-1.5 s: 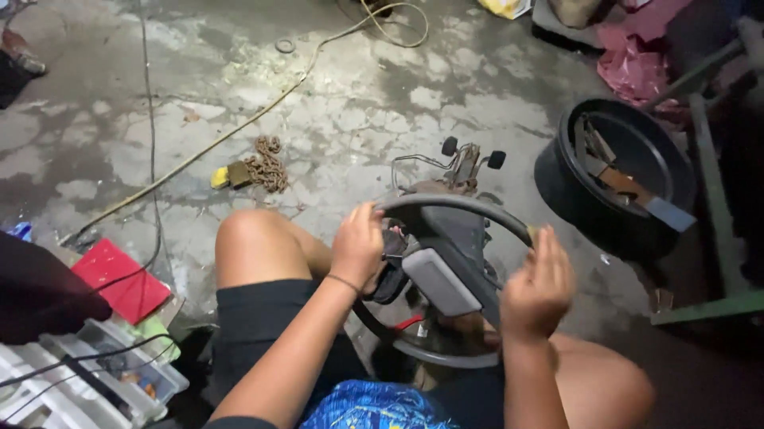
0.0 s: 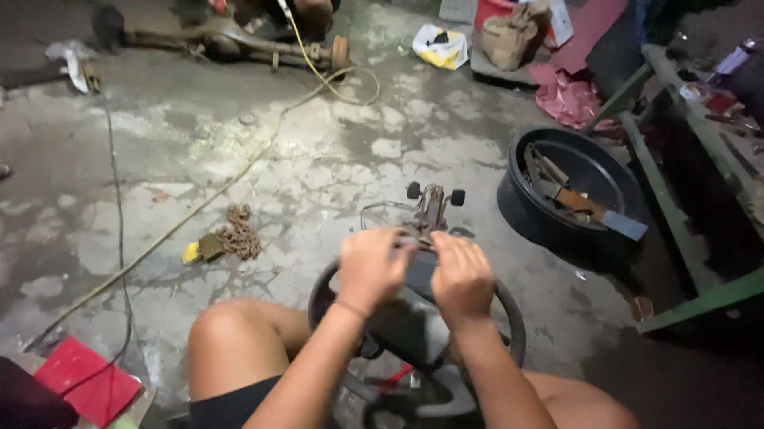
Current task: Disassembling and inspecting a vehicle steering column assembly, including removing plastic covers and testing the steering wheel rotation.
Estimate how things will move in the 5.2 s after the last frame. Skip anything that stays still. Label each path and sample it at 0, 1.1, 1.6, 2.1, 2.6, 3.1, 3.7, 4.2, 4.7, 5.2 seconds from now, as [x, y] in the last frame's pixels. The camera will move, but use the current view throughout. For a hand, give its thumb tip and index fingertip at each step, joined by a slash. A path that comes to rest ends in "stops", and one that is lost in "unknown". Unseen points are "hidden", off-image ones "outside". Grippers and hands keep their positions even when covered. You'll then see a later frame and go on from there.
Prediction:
steering column assembly with steering wheel: [418, 298] [413, 289] [410, 297] [414, 295] [419, 290] [409, 286] [410, 289] [425, 304] [427, 301] [421, 298]
folded piece of brown sandpaper: [425, 242] [485, 260] [500, 297] [414, 231] hidden hidden [496, 268] [488, 262] [502, 267] [453, 247]
left hand: [407, 247]/[398, 231] [357, 262]/[342, 244] [353, 257]/[352, 249] [421, 240]/[407, 232] [398, 248]/[378, 226] [351, 266]/[330, 253] [339, 255]/[339, 246] [337, 296]/[337, 293] [394, 253]/[376, 248] [369, 265]/[358, 259]
right hand: [447, 249]/[439, 234] [498, 282]/[487, 258] [514, 302]/[501, 286] [435, 246]/[419, 223] [470, 264]/[449, 230] [514, 306]/[501, 268] [516, 295]/[503, 268] [510, 278]/[494, 254] [514, 282]/[507, 261] [484, 270]/[459, 244]

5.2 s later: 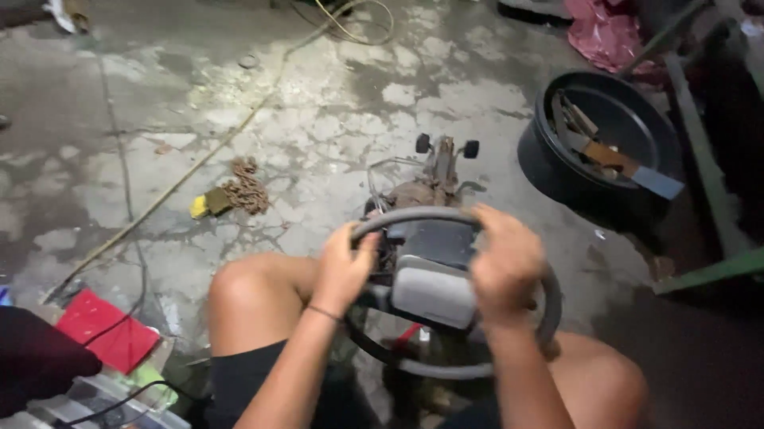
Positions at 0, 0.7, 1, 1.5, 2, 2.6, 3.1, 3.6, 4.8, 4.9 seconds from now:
folded piece of brown sandpaper: [470, 214] [423, 203] [540, 247] hidden hidden hidden [457, 216] [436, 204] [484, 223] [440, 205]
left hand: [378, 232]/[367, 225] [406, 230]/[383, 206] [396, 227]/[396, 209] [439, 222]/[419, 207] [356, 266]/[336, 240] [349, 291]/[313, 274] [363, 244]/[366, 219] [414, 222]/[426, 194] [365, 243]/[351, 230] [395, 225]/[384, 207]
right hand: [505, 239]/[477, 212] [456, 218]/[429, 197] [549, 274]/[546, 254] [523, 258]/[507, 229] [493, 329]/[478, 336] [431, 285]/[435, 304] [482, 239]/[462, 214] [478, 229]/[452, 203] [510, 246]/[495, 227] [474, 227]/[455, 205]

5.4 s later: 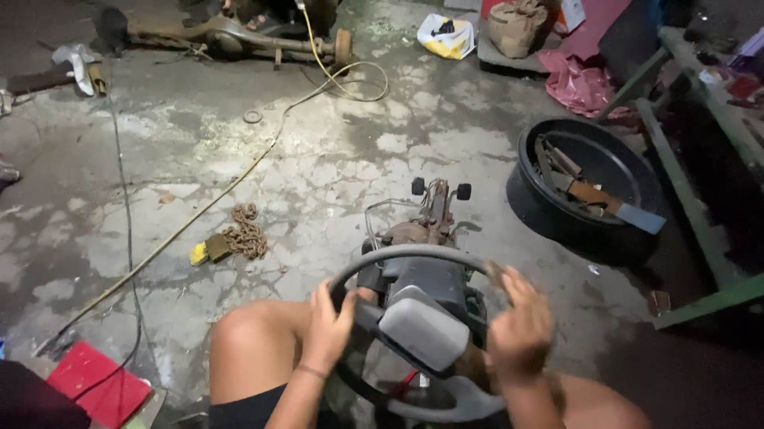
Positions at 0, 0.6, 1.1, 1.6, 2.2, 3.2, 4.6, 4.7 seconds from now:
steering column assembly with steering wheel: [424, 304] [421, 315] [431, 294] [446, 296] [466, 307] [470, 302] [467, 304] [467, 297]
folded piece of brown sandpaper: [495, 275] [496, 302] [520, 293] [505, 257] [625, 298] [520, 258] hidden hidden
left hand: [355, 291]/[342, 282] [337, 290]/[338, 296] [415, 251]/[393, 243] [387, 267]/[376, 266] [420, 291]/[412, 291] [442, 283]/[430, 274] [392, 312]/[390, 303] [381, 333]/[380, 329]
right hand: [518, 301]/[505, 278] [518, 314]/[503, 300] [529, 299]/[518, 283] [530, 261]/[514, 253] [638, 306]/[649, 290] [538, 280]/[527, 254] [555, 284]/[546, 267] [559, 289]/[546, 262]

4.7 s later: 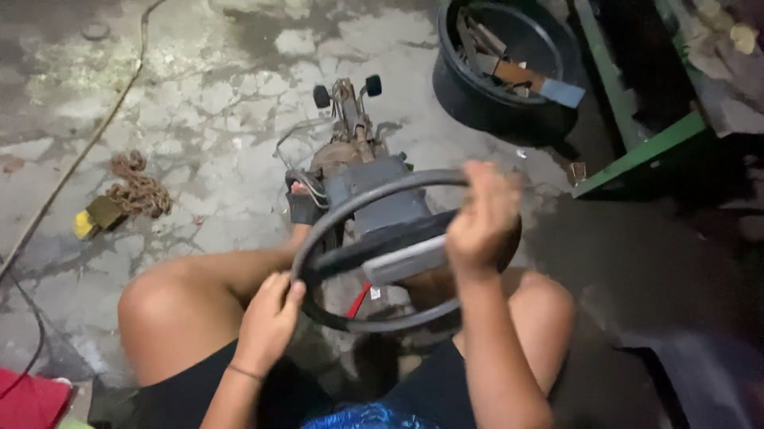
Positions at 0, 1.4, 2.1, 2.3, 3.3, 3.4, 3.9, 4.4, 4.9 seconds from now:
steering column assembly with steering wheel: [388, 220] [380, 241] [388, 232] [380, 226] [385, 226] [374, 234] [392, 235] [389, 230] [385, 226]
folded piece of brown sandpaper: hidden hidden [464, 180] [407, 178] [416, 175] [370, 184] [408, 180] [435, 177] [453, 177]
left hand: [306, 277]/[307, 272] [338, 227]/[328, 208] [349, 223]/[340, 209] [315, 258]/[314, 252] [338, 238]/[327, 227] [357, 220]/[344, 206] [358, 212]/[345, 206] [347, 222]/[337, 213] [355, 214]/[344, 205]
right hand: [478, 195]/[463, 168] [411, 185]/[388, 174] [488, 192]/[472, 173] [455, 184]/[433, 170] [446, 187]/[425, 171] [405, 182]/[386, 174] [448, 179]/[428, 167] [469, 189]/[449, 170] [480, 187]/[460, 174]

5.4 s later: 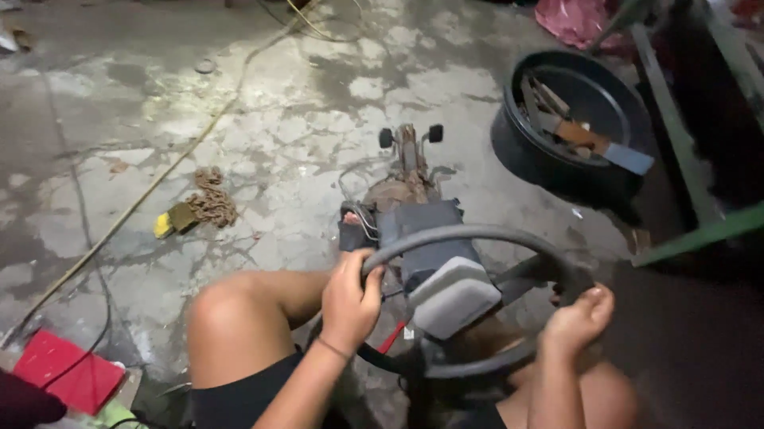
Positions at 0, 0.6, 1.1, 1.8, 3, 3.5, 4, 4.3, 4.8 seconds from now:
steering column assembly with steering wheel: [442, 265] [439, 266] [439, 266] [405, 237] [474, 234] [480, 238] [482, 232] [492, 228] [483, 228]
folded piece of brown sandpaper: [578, 286] [244, 293] [512, 367] [405, 286] hidden hidden [634, 167] hidden hidden
left hand: [382, 270]/[377, 262] [273, 348]/[270, 331] [354, 204]/[344, 193] [345, 204]/[346, 214] [345, 312]/[355, 310] [355, 314]/[342, 322] [336, 267]/[334, 263] [365, 236]/[358, 231] [359, 229]/[365, 224]
right hand: [595, 297]/[591, 290] [335, 267]/[304, 237] [514, 366]/[513, 356] [404, 268]/[376, 274] [462, 210]/[463, 216] [643, 181]/[640, 195] [630, 182]/[618, 182] [644, 187]/[633, 194] [626, 185]/[611, 189]

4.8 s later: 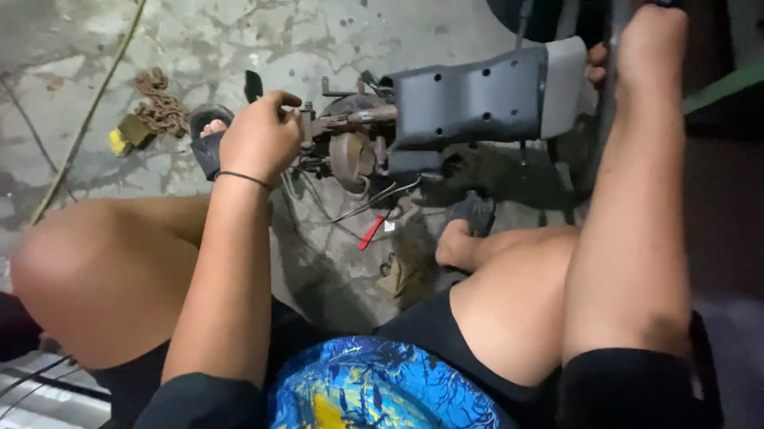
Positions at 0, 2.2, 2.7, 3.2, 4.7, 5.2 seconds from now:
steering column assembly with steering wheel: [460, 107] [405, 106] [407, 101] [388, 94] [380, 103] [382, 99]
folded piece of brown sandpaper: hidden hidden [408, 28] [395, 99] [324, 138] [408, 89]
left hand: [288, 118]/[301, 113] [274, 191]/[266, 194] [326, 150]/[321, 141] [341, 146]/[336, 137] [317, 153]/[314, 142] [255, 171]/[243, 152]

